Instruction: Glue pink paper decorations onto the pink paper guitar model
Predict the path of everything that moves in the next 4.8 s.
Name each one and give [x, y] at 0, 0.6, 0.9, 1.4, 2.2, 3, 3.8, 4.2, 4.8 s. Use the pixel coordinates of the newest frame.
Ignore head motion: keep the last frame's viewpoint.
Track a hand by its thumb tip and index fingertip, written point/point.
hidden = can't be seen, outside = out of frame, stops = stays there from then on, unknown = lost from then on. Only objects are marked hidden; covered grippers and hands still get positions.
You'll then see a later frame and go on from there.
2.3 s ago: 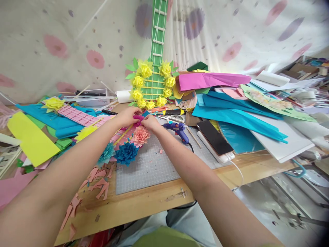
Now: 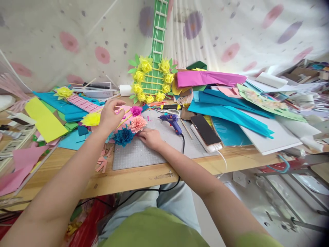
blue hot glue gun: [171, 121] [171, 121] [171, 121] [171, 121] [171, 121] [178, 116] [176, 122] stops
small pink paper petal: hidden hidden [148, 132] [157, 127] [158, 127] [158, 121] stops
left hand: [123, 110]/[126, 105] [143, 138]/[151, 131] [144, 140]/[148, 130] [158, 127]/[157, 126] [159, 127]/[157, 128] [159, 121]/[158, 122] stops
right hand: [138, 137]/[136, 136] [151, 139]/[150, 133] [150, 134]/[150, 135] [158, 125]/[160, 128] [158, 127]/[160, 129] [174, 119]/[174, 124] [171, 125]/[176, 129] stops

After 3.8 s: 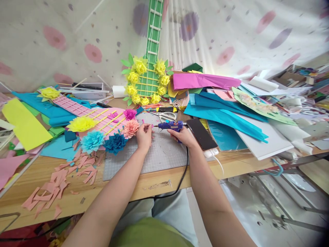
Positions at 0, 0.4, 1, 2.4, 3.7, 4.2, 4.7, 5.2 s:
blue hot glue gun: [172, 126] [172, 126] [172, 126] [165, 122] [169, 123] stops
small pink paper petal: [152, 126] [152, 126] [152, 127] [127, 103] [115, 116] [117, 119] hidden hidden
left hand: [152, 125]/[151, 126] [152, 126]/[151, 127] [152, 126]/[152, 127] [127, 104]/[123, 102] [114, 122]/[115, 119] [117, 122]/[116, 121] [121, 124]/[117, 122] [120, 126]/[121, 124]
right hand: [167, 130]/[172, 134] [167, 130]/[171, 133] [167, 129]/[172, 133] [168, 116]/[177, 111] [126, 121]/[124, 107] [128, 122]/[126, 113] stops

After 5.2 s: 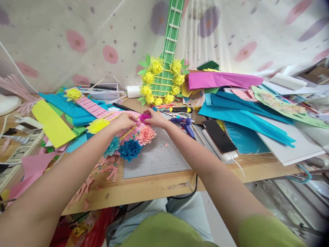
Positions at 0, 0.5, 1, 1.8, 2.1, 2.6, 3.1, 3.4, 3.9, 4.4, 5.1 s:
left hand: [137, 126]/[138, 123] [138, 124]/[139, 123] [140, 122]/[139, 125] [141, 122]/[140, 124] [141, 122]/[141, 121] [141, 117]/[142, 114] [144, 123]/[146, 113] [143, 121]/[148, 115] [137, 114]/[143, 111] [146, 124]/[147, 115] [124, 107]/[125, 105]
right hand: [145, 121]/[143, 114] [145, 121]/[143, 114] [145, 120]/[143, 113] [145, 120]/[143, 113] [145, 120]/[144, 113] [149, 118]/[148, 111] [160, 125]/[158, 119] [155, 123]/[151, 117] [154, 123]/[149, 116] [155, 123]/[150, 114] [162, 127]/[158, 120]

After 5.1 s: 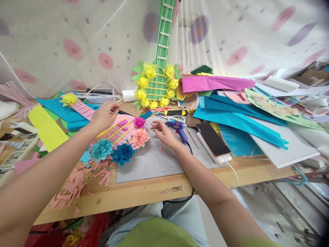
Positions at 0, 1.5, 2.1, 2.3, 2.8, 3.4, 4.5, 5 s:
blue hot glue gun: [177, 127] [176, 126] [179, 122] [174, 126] [168, 130] [167, 131] [173, 125] [169, 123]
small pink paper petal: [124, 122] [124, 123] [135, 123] [143, 127] [147, 129] [147, 129] [130, 116] [124, 122]
left hand: [118, 111]/[119, 110] [122, 126]/[121, 126] [138, 125]/[134, 124] [144, 128]/[140, 128] [146, 129]/[144, 129] [147, 130]/[145, 130] [133, 118]/[130, 118] [126, 124]/[121, 122]
right hand: [156, 130]/[152, 124] [171, 130]/[174, 124] [173, 126]/[173, 128] [169, 130]/[169, 133] [165, 135]/[168, 138] [165, 136]/[168, 137] [169, 128]/[171, 128] [161, 119]/[167, 110]

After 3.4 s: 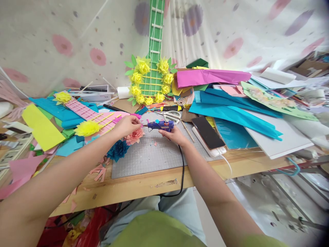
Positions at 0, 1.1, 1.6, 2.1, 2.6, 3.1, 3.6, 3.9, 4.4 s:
blue hot glue gun: [162, 126] [167, 121] [159, 119] [162, 122] stops
small pink paper petal: [141, 126] [123, 113] [117, 118] [115, 120] [125, 121] hidden hidden hidden hidden
left hand: [141, 126]/[139, 127] [126, 114]/[123, 115] [119, 121]/[115, 119] [119, 123]/[113, 122] [125, 125]/[120, 121] [127, 124]/[124, 121] [129, 124]/[125, 120] [129, 123]/[126, 120] [129, 121]/[126, 121]
right hand: [158, 131]/[162, 132] [163, 123]/[166, 124] [154, 115]/[160, 105] [131, 123]/[121, 112] [133, 121]/[128, 111] stops

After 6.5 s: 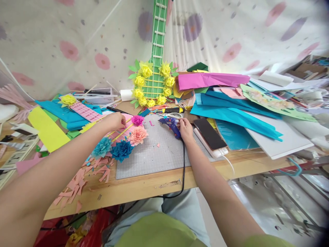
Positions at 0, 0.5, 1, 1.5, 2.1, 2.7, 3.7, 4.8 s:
blue hot glue gun: [172, 124] [172, 124] [172, 123] [172, 123] [170, 122] [150, 122] [148, 120] [168, 115]
left hand: [123, 128]/[123, 127] [126, 123]/[125, 122] [128, 127]/[124, 120] unknown
right hand: [181, 120]/[177, 121] [180, 120]/[177, 120] [180, 118]/[176, 121] [179, 119]/[171, 122] [166, 126]/[170, 128] [147, 127]/[153, 130] [146, 125]/[152, 128] [169, 119]/[169, 124]

